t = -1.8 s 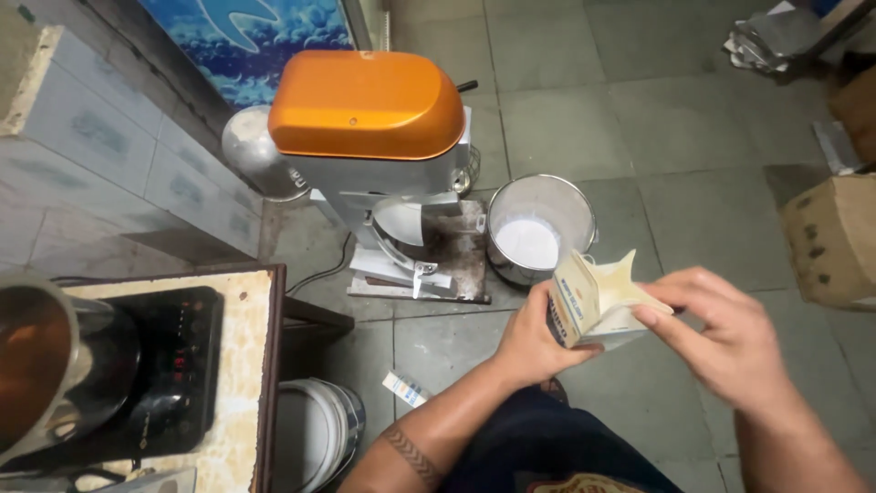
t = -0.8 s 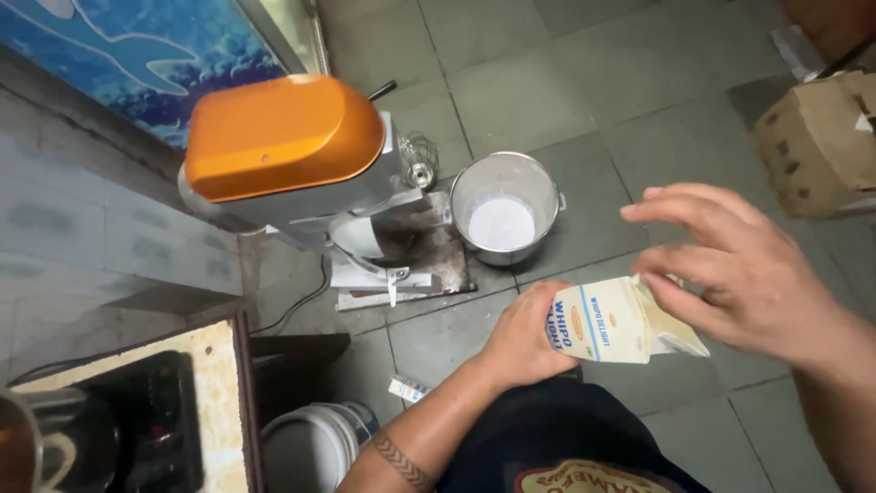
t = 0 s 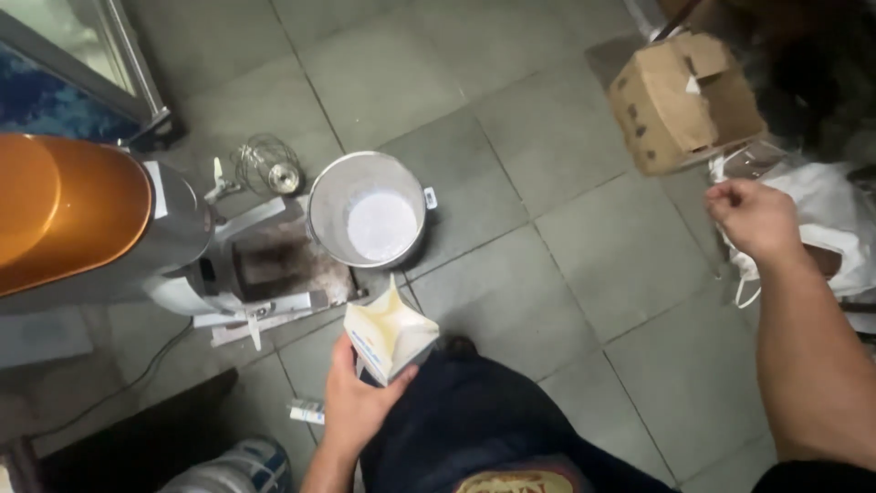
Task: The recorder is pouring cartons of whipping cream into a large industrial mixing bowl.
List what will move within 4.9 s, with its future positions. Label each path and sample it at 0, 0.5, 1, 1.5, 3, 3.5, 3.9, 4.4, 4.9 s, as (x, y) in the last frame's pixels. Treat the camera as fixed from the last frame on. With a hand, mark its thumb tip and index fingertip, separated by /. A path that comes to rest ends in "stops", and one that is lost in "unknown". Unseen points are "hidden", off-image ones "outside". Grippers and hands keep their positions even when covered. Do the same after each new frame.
Whipo Delight cream carton: (386, 342) (414, 261) (420, 258) (418, 244) (403, 230) (402, 235) (408, 238) (398, 226) (409, 235)
left hand: (413, 364)/(366, 320) (413, 286)/(387, 258) (416, 250)/(409, 254) (411, 239)/(424, 249) (402, 234)/(396, 236) (409, 248)/(414, 248) (409, 248)/(408, 245) (413, 232)/(396, 229) (409, 242)/(403, 241)
right hand: (705, 212)/(712, 194) (637, 299)/(636, 320) (433, 280)/(431, 271) (422, 251)/(426, 259) (422, 247)/(420, 259) (420, 244)/(419, 255) (428, 256)/(430, 264) (396, 228)/(402, 237) (405, 216)/(408, 230)

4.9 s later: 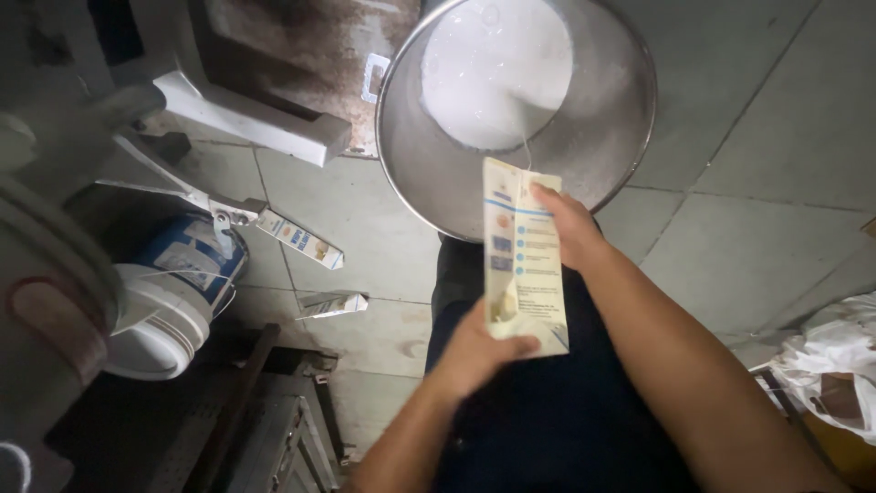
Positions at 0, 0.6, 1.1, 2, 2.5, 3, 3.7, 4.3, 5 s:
Whipo Delight cream carton: (524, 257) (502, 226) (506, 220) (520, 231) (527, 239) (506, 231) (530, 248) (500, 248) (506, 246)
left hand: (532, 341)/(514, 283) (514, 278)/(479, 250) (525, 286)/(480, 274) (523, 297)/(499, 293) (508, 314)/(495, 269) (484, 301)/(488, 281) (510, 337)/(488, 284) (497, 326)/(513, 313) (487, 296)/(496, 306)
right hand: (534, 190)/(517, 199) (530, 212)/(516, 209) (541, 206)/(524, 202) (543, 216)/(526, 204) (535, 212)/(527, 202) (533, 215)/(526, 207) (531, 185)/(525, 186) (543, 205)/(499, 207) (505, 225)/(498, 222)

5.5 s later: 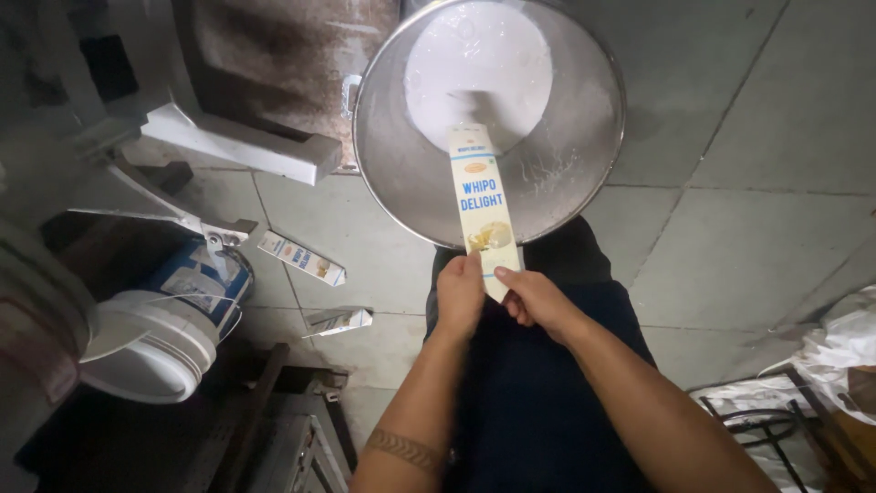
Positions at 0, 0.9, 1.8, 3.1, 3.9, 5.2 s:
Whipo Delight cream carton: (483, 210) (483, 200) (480, 212) (491, 228) (480, 259) (514, 239)
left hand: (473, 253)/(484, 267) (504, 280)/(501, 307) (478, 248)/(480, 260) (486, 199)/(484, 215) (473, 178)/(469, 201) (512, 291)/(495, 258)
right hand: (501, 271)/(503, 303) (512, 279)/(505, 292) (493, 257)/(485, 257) (510, 235)/(502, 243) (499, 227)/(494, 242) (540, 179)/(521, 186)

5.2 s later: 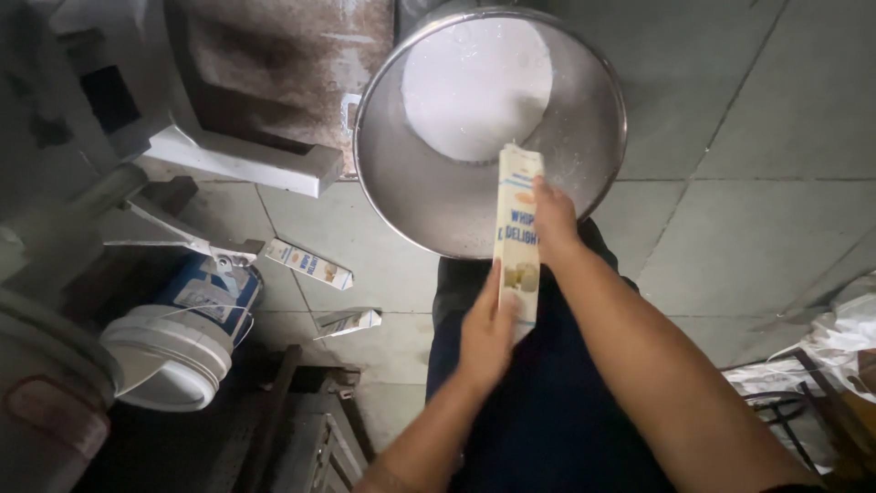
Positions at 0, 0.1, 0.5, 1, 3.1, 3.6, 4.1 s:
Whipo Delight cream carton: (519, 240) (517, 239) (513, 215) (485, 206) (325, 265) stops
left hand: (511, 290)/(494, 259) (519, 310)/(506, 286) (447, 233)/(454, 252) (482, 271)/(489, 282) unknown
right hand: (538, 179)/(520, 187) (540, 179)/(522, 185) (554, 167)/(527, 182) (546, 170)/(521, 186) outside/(647, 483) (555, 456)/(552, 441) outside

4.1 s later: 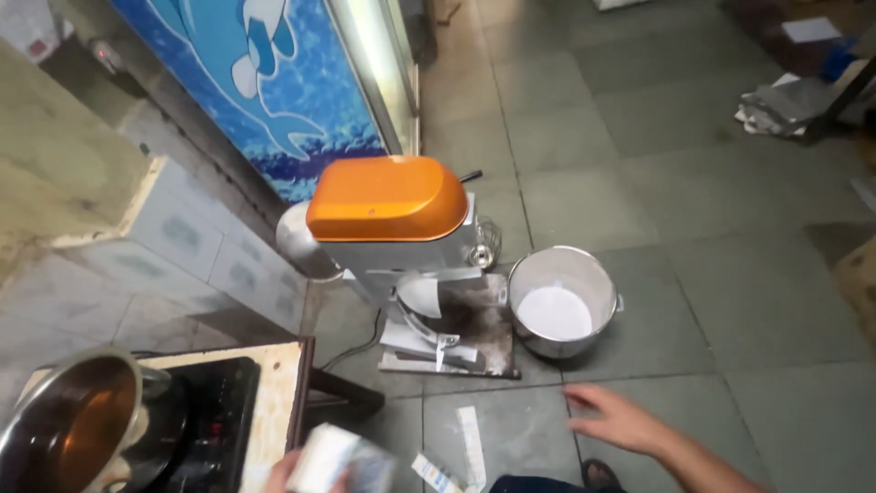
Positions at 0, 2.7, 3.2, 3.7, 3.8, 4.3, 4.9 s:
Whipo Delight cream carton: (342, 463) (622, 330) (587, 314) (645, 362) (649, 380) (711, 340) (714, 293)
left hand: (370, 450)/(334, 433) (607, 318)/(597, 321) (564, 299)/(557, 299) (634, 368)/(617, 360) (643, 374)/(627, 367) (695, 374)/(637, 297) (751, 335)/(693, 275)

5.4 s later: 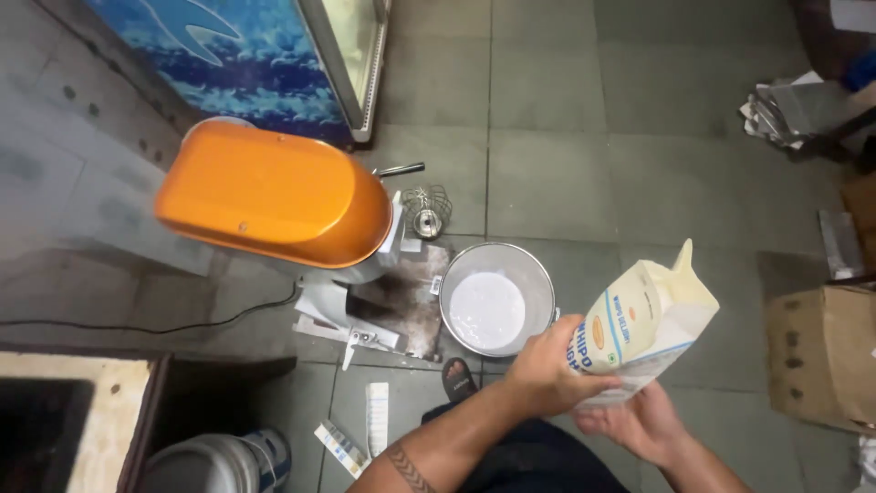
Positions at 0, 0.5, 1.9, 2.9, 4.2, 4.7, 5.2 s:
Whipo Delight cream carton: (634, 336) (616, 266) (533, 345) (522, 337) (528, 344) (511, 320) (507, 317)
left hand: (616, 386)/(588, 318) (610, 309)/(580, 264) (534, 347)/(539, 363) (521, 350)/(521, 353) (539, 351)/(517, 344) (514, 315)/(497, 301) (519, 319)/(498, 324)

